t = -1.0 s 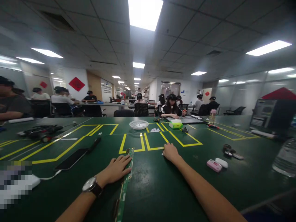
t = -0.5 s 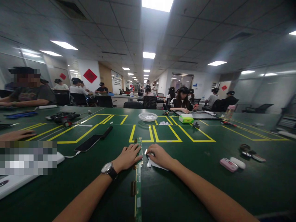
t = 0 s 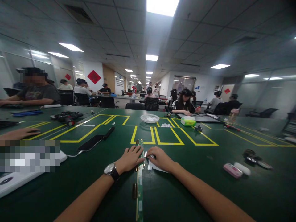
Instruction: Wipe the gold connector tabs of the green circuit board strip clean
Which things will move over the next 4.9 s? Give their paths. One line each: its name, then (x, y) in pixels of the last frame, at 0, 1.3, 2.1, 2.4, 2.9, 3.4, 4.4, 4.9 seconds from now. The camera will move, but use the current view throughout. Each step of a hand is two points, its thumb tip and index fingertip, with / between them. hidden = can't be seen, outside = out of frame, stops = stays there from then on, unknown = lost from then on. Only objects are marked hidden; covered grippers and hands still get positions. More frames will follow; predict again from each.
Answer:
green circuit board strip: (140, 178) (138, 174) (143, 168) (158, 144) (158, 145) (159, 144) (144, 174) (143, 175)
white strip with blue end: (156, 166) (157, 163) (160, 157) (177, 154) (176, 154) (176, 154) (168, 150) (153, 165)
left hand: (144, 158)/(144, 149) (145, 159)/(146, 148) (144, 154)/(144, 143) (144, 153)/(144, 143) (144, 154)/(145, 145) (145, 155)/(146, 145) (143, 160)/(144, 148) (143, 159)/(144, 148)
right hand: (149, 158)/(146, 158) (154, 156)/(145, 158) (159, 151)/(152, 151) (174, 144)/(171, 143) (174, 144)/(170, 142) (173, 146)/(168, 141) (168, 146)/(169, 146) (150, 159)/(148, 159)

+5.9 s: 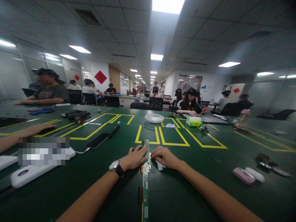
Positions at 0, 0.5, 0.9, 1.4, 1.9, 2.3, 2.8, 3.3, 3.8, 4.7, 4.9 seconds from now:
green circuit board strip: (146, 175) (145, 173) (145, 173) (177, 140) (178, 140) (162, 142) (148, 170) (144, 170) (145, 174) stops
white strip with blue end: (160, 165) (159, 165) (158, 165) (180, 150) (178, 149) (176, 150) (180, 148) (173, 153) (169, 161) (162, 170) (162, 170)
left hand: (148, 158)/(150, 148) (148, 158)/(150, 148) (146, 144)/(146, 136) (147, 150)/(149, 142) (150, 155)/(153, 148) (150, 154)/(153, 147) (148, 158)/(150, 151) (146, 163)/(148, 150) (147, 159)/(148, 149) stops
right hand: (155, 157)/(150, 160) (156, 158)/(150, 159) (159, 158)/(146, 159) (184, 143)/(184, 142) (184, 144)/(184, 141) (178, 143)/(175, 143) (155, 160)/(148, 159) (171, 147)/(174, 147) (165, 148)/(164, 147) (154, 158)/(152, 157) (154, 158)/(152, 158)

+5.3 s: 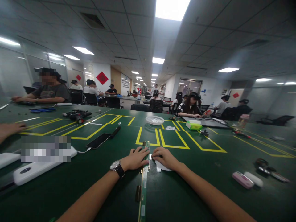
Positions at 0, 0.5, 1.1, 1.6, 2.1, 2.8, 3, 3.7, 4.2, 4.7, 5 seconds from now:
green circuit board strip: (145, 176) (144, 177) (145, 172) (163, 146) (163, 146) (146, 172) (145, 174) (146, 177) (144, 177) (144, 176) (143, 173)
white strip with blue end: (162, 166) (162, 166) (163, 166) (180, 157) (180, 157) (181, 158) (172, 155) (158, 166) (158, 166) (159, 164) (161, 164)
left hand: (149, 162)/(151, 152) (149, 161)/(152, 152) (147, 148)/(147, 139) (147, 152)/(149, 143) (148, 154)/(151, 146) (150, 163)/(152, 153) (150, 162)/(150, 151) (150, 162)/(150, 150) (150, 162)/(150, 151) (150, 161)/(150, 151) (149, 151)/(150, 144)
right hand: (153, 159)/(151, 158) (154, 159)/(151, 158) (158, 157)/(150, 158) (179, 146)/(176, 146) (179, 148)/(174, 144) (157, 160)/(150, 158) (173, 149)/(172, 148) (156, 160)/(153, 160) (156, 159)/(151, 159) (158, 158)/(151, 158) (158, 155)/(149, 155)

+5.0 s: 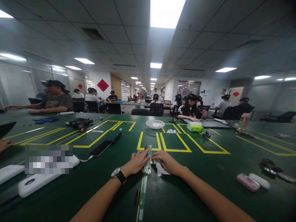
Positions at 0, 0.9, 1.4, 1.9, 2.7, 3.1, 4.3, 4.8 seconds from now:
green circuit board strip: (145, 179) (169, 147) (169, 145) (168, 147) (147, 181) stops
white strip with blue end: (162, 170) (182, 160) (183, 160) (177, 158) (186, 156) (166, 160) (159, 170) (159, 170)
left hand: (150, 156)/(151, 149) (151, 158)/(151, 152) (152, 161)/(152, 154) (152, 160)/(153, 153) (150, 167)/(151, 156) stops
right hand: (160, 160)/(151, 160) (182, 150)/(180, 149) (183, 151)/(179, 147) (181, 149)/(179, 148) (169, 152)/(167, 151) (166, 158)/(165, 158) (157, 163)/(156, 163) (157, 164)/(155, 164)

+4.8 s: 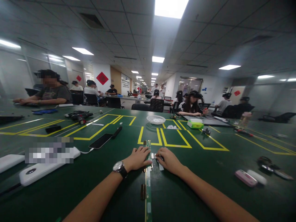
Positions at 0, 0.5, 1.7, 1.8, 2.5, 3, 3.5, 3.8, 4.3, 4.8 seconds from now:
green circuit board strip: (148, 176) (148, 176) (147, 175) (147, 174) (167, 146) (169, 143) (169, 144) (150, 160) (143, 172) (145, 175)
white strip with blue end: (160, 165) (160, 165) (161, 164) (161, 164) (183, 152) (187, 156) (189, 156) (192, 157) (178, 159) (162, 162)
left hand: (152, 162)/(152, 151) (152, 162)/(152, 151) (152, 162)/(153, 151) (152, 161)/(153, 151) (151, 151)/(151, 143) (152, 156)/(153, 148) (153, 155)/(154, 147) (151, 156)/(154, 146) (150, 161)/(151, 150) (151, 162)/(149, 149)
right hand: (158, 158)/(156, 158) (158, 157)/(157, 157) (157, 158)/(153, 159) (158, 157)/(153, 157) (183, 145)/(179, 145) (185, 147)/(180, 143) (185, 145)/(180, 145) (168, 157)/(161, 151) (177, 148)/(175, 147) (163, 157)/(156, 156)

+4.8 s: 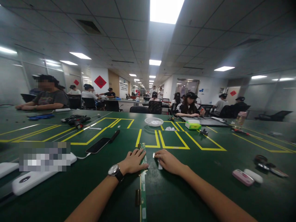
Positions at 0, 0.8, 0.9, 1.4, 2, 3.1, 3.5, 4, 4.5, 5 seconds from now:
green circuit board strip: (143, 178) (143, 179) (143, 179) (143, 179) (143, 179) (147, 175) (172, 144) (175, 144) (175, 142) (165, 150)
white strip with blue end: (160, 164) (156, 168) (156, 168) (155, 169) (155, 169) (160, 165) (187, 156) (186, 156) (186, 156) hidden
right hand: (160, 159)/(154, 158) (155, 164)/(146, 161) (156, 163)/(146, 160) (155, 164)/(146, 160) (155, 163)/(145, 160) (159, 159)/(149, 160) (186, 148)/(182, 145) (185, 147)/(183, 145) (184, 148)/(182, 144) (178, 149)/(175, 149)

